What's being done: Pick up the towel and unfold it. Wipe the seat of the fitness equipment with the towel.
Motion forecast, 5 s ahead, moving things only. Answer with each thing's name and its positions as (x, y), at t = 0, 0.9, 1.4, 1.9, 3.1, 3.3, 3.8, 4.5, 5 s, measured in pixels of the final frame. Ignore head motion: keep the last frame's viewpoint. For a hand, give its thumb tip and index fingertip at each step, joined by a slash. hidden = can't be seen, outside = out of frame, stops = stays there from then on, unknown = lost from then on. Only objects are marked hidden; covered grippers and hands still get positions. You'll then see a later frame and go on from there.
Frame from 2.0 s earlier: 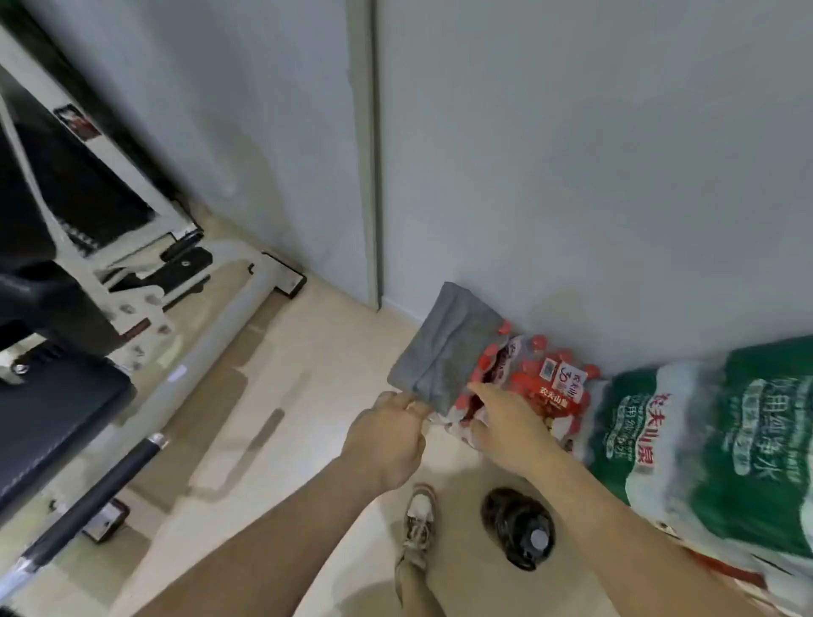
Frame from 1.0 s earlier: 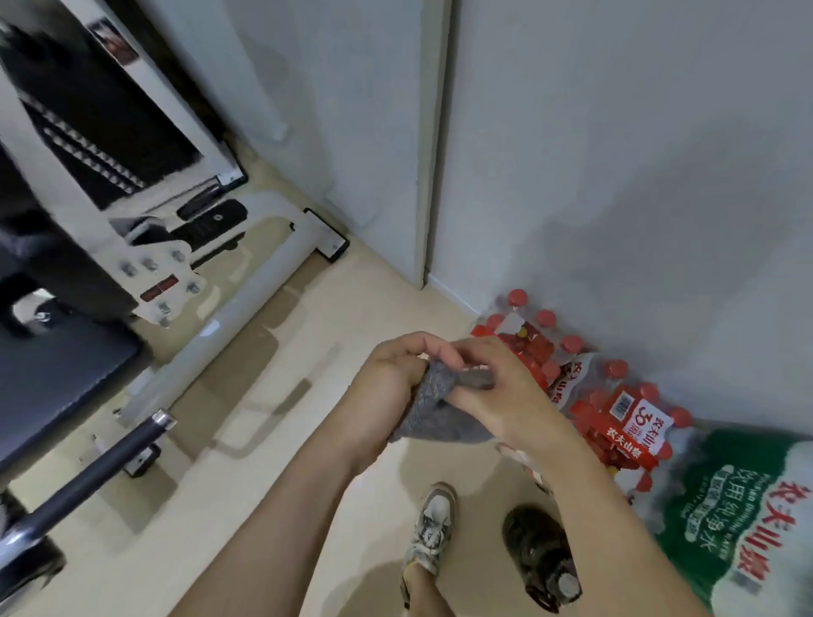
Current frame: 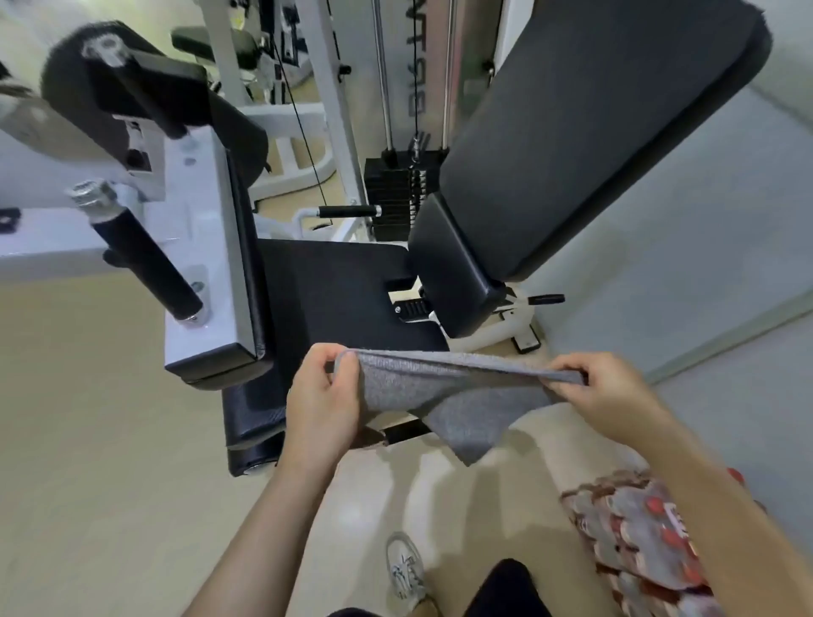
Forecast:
gray towel: (457, 394) (411, 246) (395, 229) (389, 256) (403, 257) (399, 256) (366, 260) (362, 262) (375, 290)
left hand: (347, 353)/(359, 361) (437, 247)/(442, 232) (376, 182)/(382, 182) (360, 264)/(367, 266) (397, 250)/(392, 237) (387, 251)/(385, 238) (356, 247)/(352, 237) (368, 255)/(358, 242) (379, 290)/(367, 274)
right hand: (547, 381)/(540, 391) (419, 226)/(408, 234) (403, 181)/(392, 184) (396, 267)/(390, 256) (375, 278)/(405, 250) (376, 268)/(398, 248) (339, 275)/(345, 249) (351, 281)/(366, 250) (362, 322)/(371, 290)

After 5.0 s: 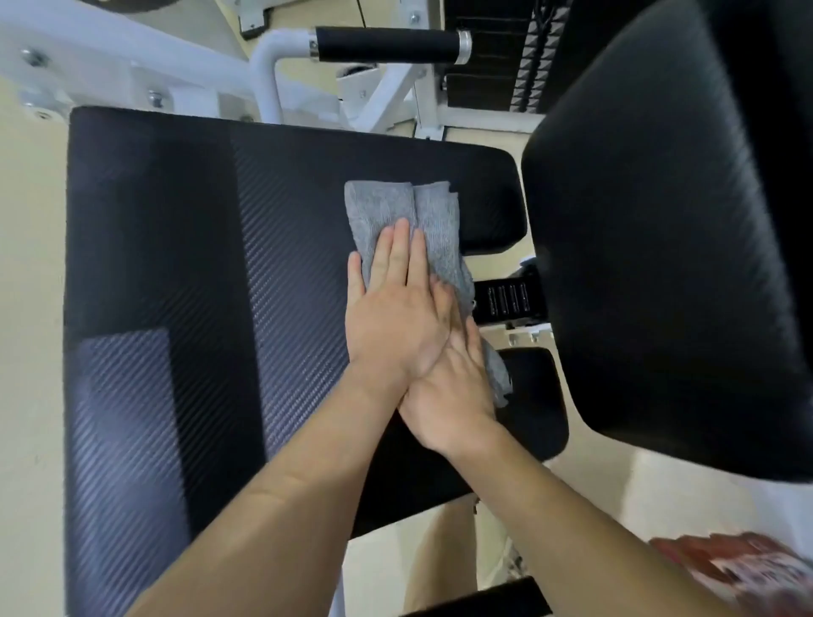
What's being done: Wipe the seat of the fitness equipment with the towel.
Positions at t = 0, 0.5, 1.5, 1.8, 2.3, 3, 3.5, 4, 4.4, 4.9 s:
gray towel: (426, 261) (490, 367) (520, 363) (520, 378) (332, 434) (334, 289) (350, 156) (304, 164) (310, 178) (280, 228)
left hand: (434, 278)/(412, 228) (505, 422)/(487, 361) (545, 424)/(528, 365) (516, 424)/(505, 369) (339, 502)/(317, 449) (320, 283)/(325, 266) (308, 103)/(299, 80) (343, 197)/(327, 165) (330, 193)/(314, 179) (156, 288)/(153, 271)
right hand: (386, 353)/(415, 281) (472, 466)/(504, 392) (492, 493)/(505, 414) (468, 479)/(509, 407) (345, 548)/(322, 480) (301, 395)/(322, 326) (280, 209)/(278, 146) (310, 275)/(316, 244) (381, 229)/(357, 214) (360, 216)/(362, 220)

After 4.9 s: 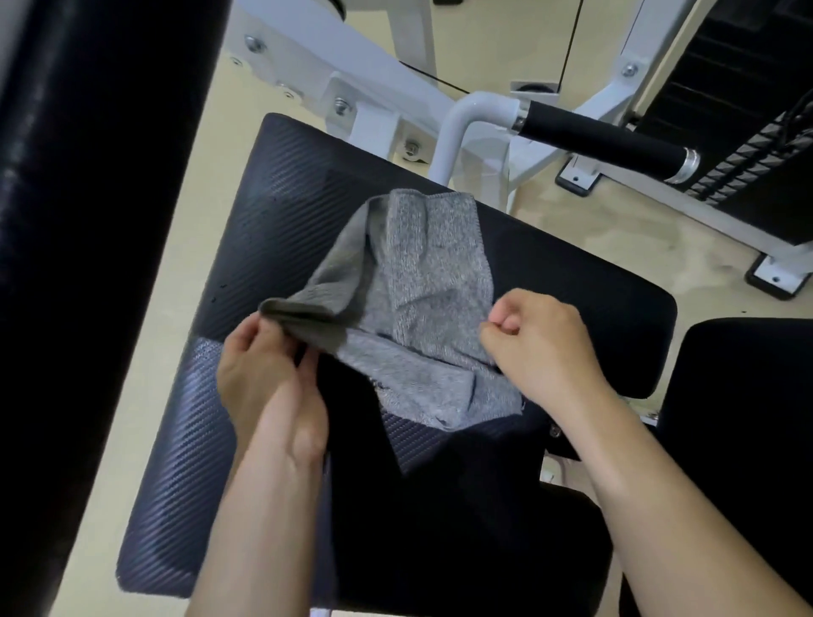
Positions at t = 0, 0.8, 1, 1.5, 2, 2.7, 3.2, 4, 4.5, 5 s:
gray towel: (406, 305) (390, 272) (349, 216) (316, 194) (326, 250) (309, 465) (300, 424) (435, 552) (181, 591) (165, 507)
left hand: (278, 321)/(282, 304) (389, 300)/(344, 258) (355, 227)/(308, 189) (322, 208)/(259, 175) (335, 263)/(272, 223) (310, 547)/(274, 480) (292, 440)/(268, 381) (420, 604)/(429, 544) outside/(157, 573) (126, 511)/(165, 465)
right hand: (487, 320)/(488, 327) (395, 277)/(412, 210) (358, 206)/(364, 148) (333, 202)/(326, 155) (353, 260)/(347, 218) (321, 550)/(311, 487) (314, 472)/(319, 413) (429, 603)/(460, 548) outside/(201, 568) (114, 517)/(138, 458)

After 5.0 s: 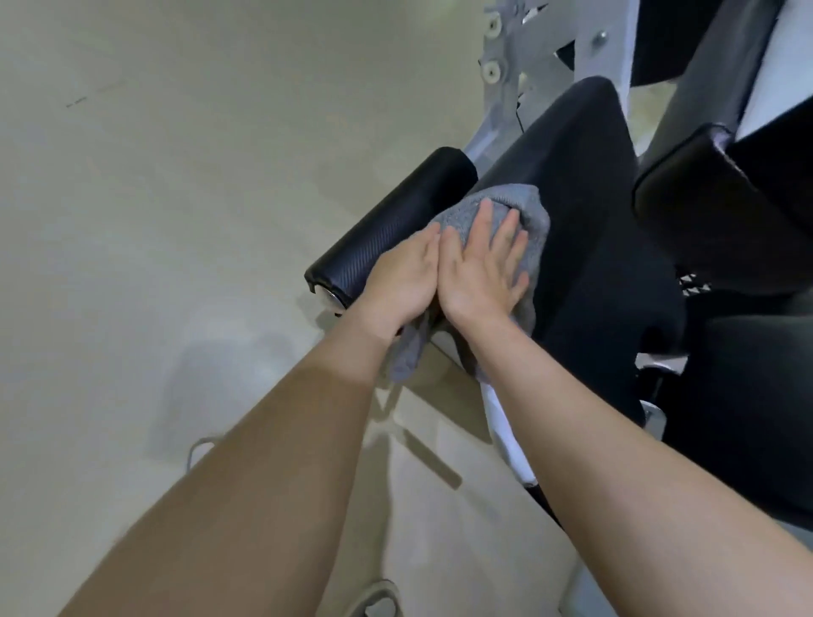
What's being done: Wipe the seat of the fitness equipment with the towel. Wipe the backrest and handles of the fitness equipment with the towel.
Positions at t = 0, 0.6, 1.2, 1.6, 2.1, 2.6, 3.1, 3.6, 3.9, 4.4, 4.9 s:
gray towel: (476, 248) (472, 259) (506, 210) (523, 198) (535, 191) (565, 166) (561, 148) (468, 224) (459, 248) (437, 247) (448, 298)
left hand: (440, 233)/(440, 227) (468, 210)/(466, 194) (508, 164)/(507, 170) (525, 156)/(518, 163) (536, 136)/(532, 152) (572, 89)/(569, 107) (564, 83)/(569, 100) (469, 207)/(477, 179) (469, 224)/(480, 188) (436, 286)/(483, 264) (444, 315)/(488, 296)
right hand: (452, 228)/(487, 199) (480, 181)/(531, 147) (524, 145)/(579, 119) (534, 129)/(597, 110) (549, 110)/(605, 98) (582, 91)/(605, 97) (570, 86)/(583, 89) (476, 196)/(524, 179) (458, 218)/(512, 220) (473, 287)/(456, 261) (499, 310)/(503, 301)

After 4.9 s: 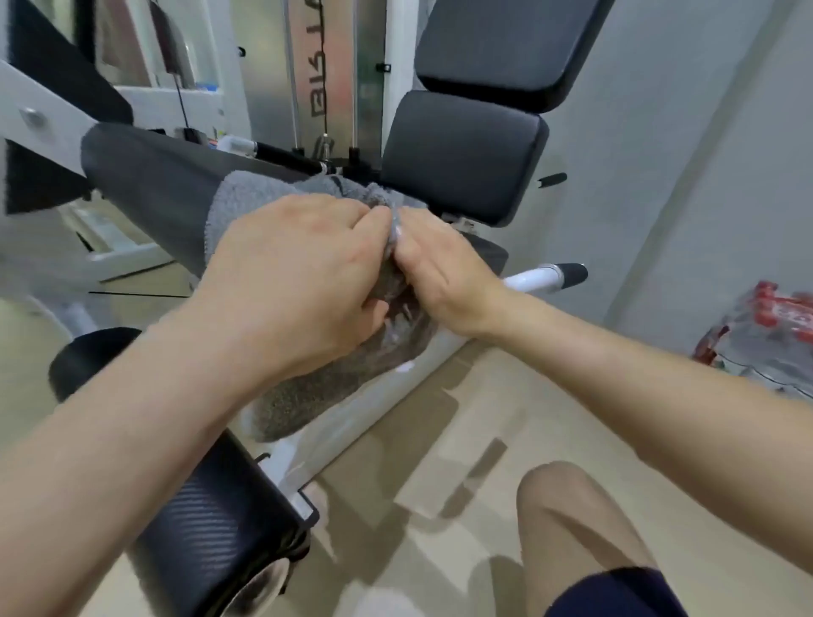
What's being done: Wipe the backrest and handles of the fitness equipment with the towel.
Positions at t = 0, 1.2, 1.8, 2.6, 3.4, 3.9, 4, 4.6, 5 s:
gray towel: (349, 299) (471, 271) (417, 260) (341, 300) (289, 256) (260, 238) (247, 233) (197, 199) (172, 181)
left hand: (381, 295)/(367, 231) (486, 272)/(489, 247) (448, 276)/(422, 222) (288, 327)/(258, 271) (197, 240)/(163, 252) (174, 221)/(152, 245) (165, 210)/(143, 237) (119, 174)/(108, 183) (94, 147)/(123, 153)
right hand: (391, 222)/(369, 235) (517, 266)/(529, 266) (437, 274)/(401, 227) (205, 304)/(231, 268) (162, 242)/(126, 164) (145, 241)/(128, 142) (136, 238)/(125, 142) (89, 184)/(113, 136) (70, 165)/(114, 109)

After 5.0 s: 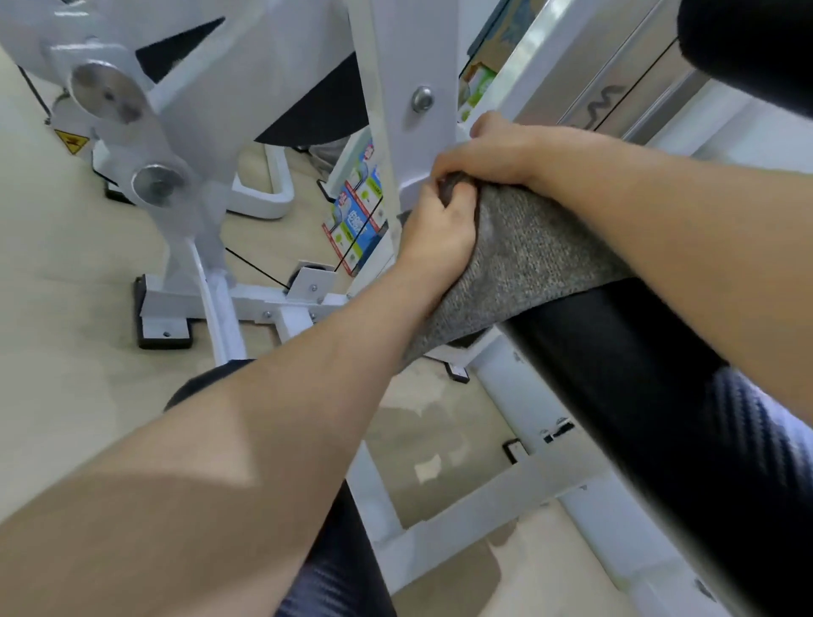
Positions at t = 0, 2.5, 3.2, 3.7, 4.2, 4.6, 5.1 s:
gray towel: (502, 254) outside outside (799, 559) (680, 581) outside hidden
left hand: (470, 175)/(463, 187) outside outside outside/(786, 423) (680, 437)/(642, 476) (734, 504)/(740, 524) unknown
right hand: (421, 173)/(474, 128) outside outside outside (765, 598)/(726, 594) outside unknown

